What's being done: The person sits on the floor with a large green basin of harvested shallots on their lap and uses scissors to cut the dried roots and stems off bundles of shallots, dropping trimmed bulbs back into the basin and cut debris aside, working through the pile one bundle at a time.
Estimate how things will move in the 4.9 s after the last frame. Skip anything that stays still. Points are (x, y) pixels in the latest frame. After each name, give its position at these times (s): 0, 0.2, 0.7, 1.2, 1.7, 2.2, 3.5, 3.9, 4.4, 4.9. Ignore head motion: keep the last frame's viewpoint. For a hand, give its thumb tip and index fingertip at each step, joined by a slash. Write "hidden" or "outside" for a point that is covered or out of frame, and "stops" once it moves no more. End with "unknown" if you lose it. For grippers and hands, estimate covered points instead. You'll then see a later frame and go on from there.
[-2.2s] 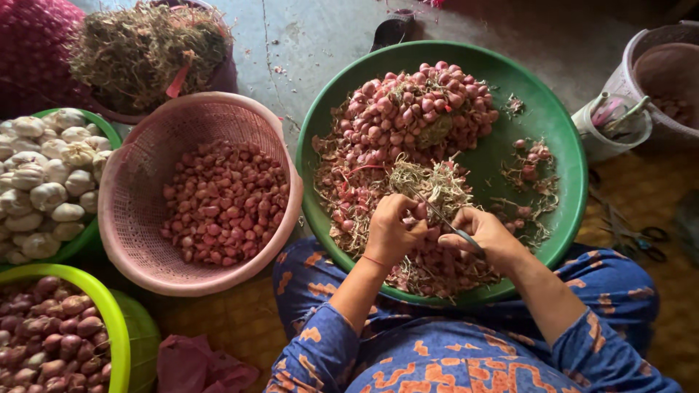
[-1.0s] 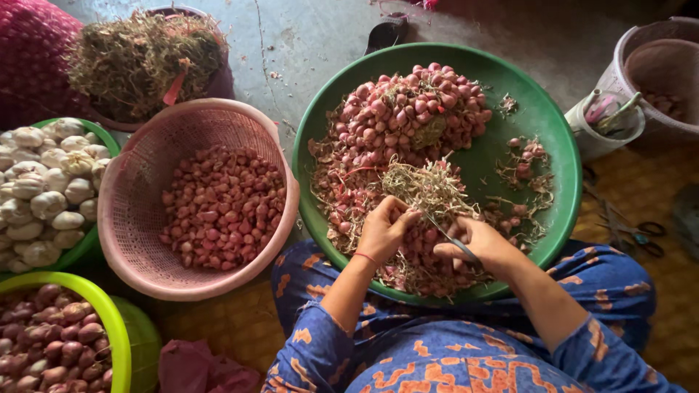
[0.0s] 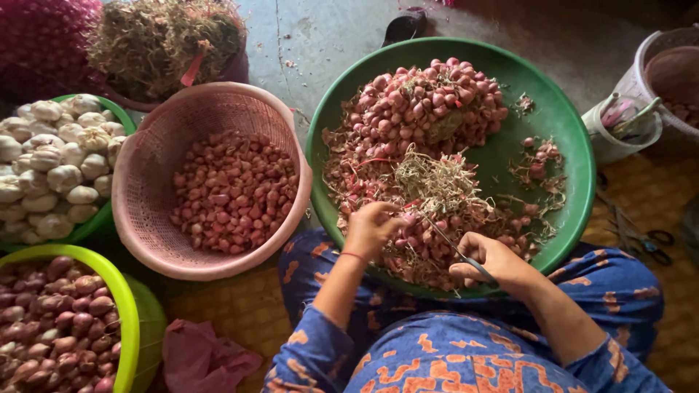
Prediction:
dark-handled scissors: (457, 251) (463, 252) (450, 246) (447, 230) (470, 236) (447, 260) (447, 256) (462, 240) (457, 257) (452, 245)
left hand: (402, 220)/(397, 211) (415, 221)/(409, 210) (421, 227)/(416, 223) (422, 222)/(415, 214) (388, 212)/(383, 202) (413, 233)/(405, 231) (411, 227)/(402, 221) (410, 217)/(405, 219) stops
right hand: (452, 271)/(459, 259) (457, 273)/(465, 263) (438, 255)/(449, 248) (442, 245)/(452, 235) (461, 252)/(469, 241) (438, 276)/(449, 265) (436, 269)/(446, 261) (453, 257)/(463, 248) (452, 276)/(461, 265) (441, 260)/(451, 253)

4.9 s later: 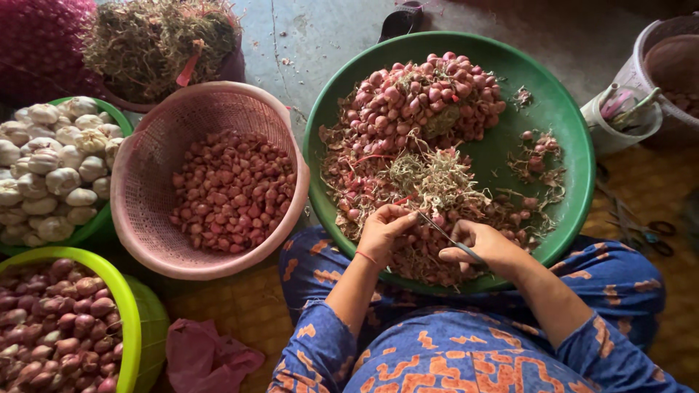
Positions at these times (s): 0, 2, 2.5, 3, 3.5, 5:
dark-handled scissors: (452, 240) (477, 234) (472, 249) (445, 250) (464, 244) (446, 257)
left hand: (413, 216)/(409, 213) (309, 179)/(278, 169) (423, 229)/(417, 224) (413, 229)/(400, 221) (408, 229)/(404, 224) (419, 241)/(407, 236)
right hand: (442, 256)/(451, 248) (461, 245)/(473, 232) (467, 271)/(476, 258) (437, 266)/(445, 255) (450, 256)/(458, 246) (436, 270)/(447, 257)

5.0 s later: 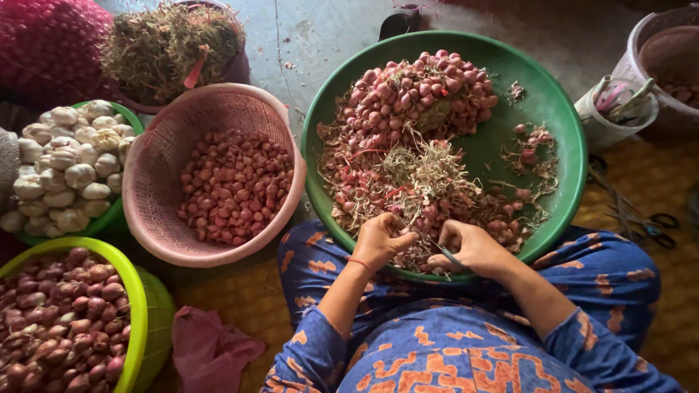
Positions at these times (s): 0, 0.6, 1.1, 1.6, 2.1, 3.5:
dark-handled scissors: (443, 251) (460, 243) (469, 241) (459, 238) (499, 237) (491, 221)
left hand: (416, 235)/(405, 230) (413, 225)/(405, 227) (429, 219)/(419, 215) (430, 227)/(424, 223) (434, 215)/(422, 219) (368, 190)/(364, 180)
right hand: (433, 264)/(445, 251) (445, 252)/(456, 240) (466, 260)/(475, 253) (449, 251)/(453, 240) (486, 253)/(495, 241) (483, 238)/(489, 228)

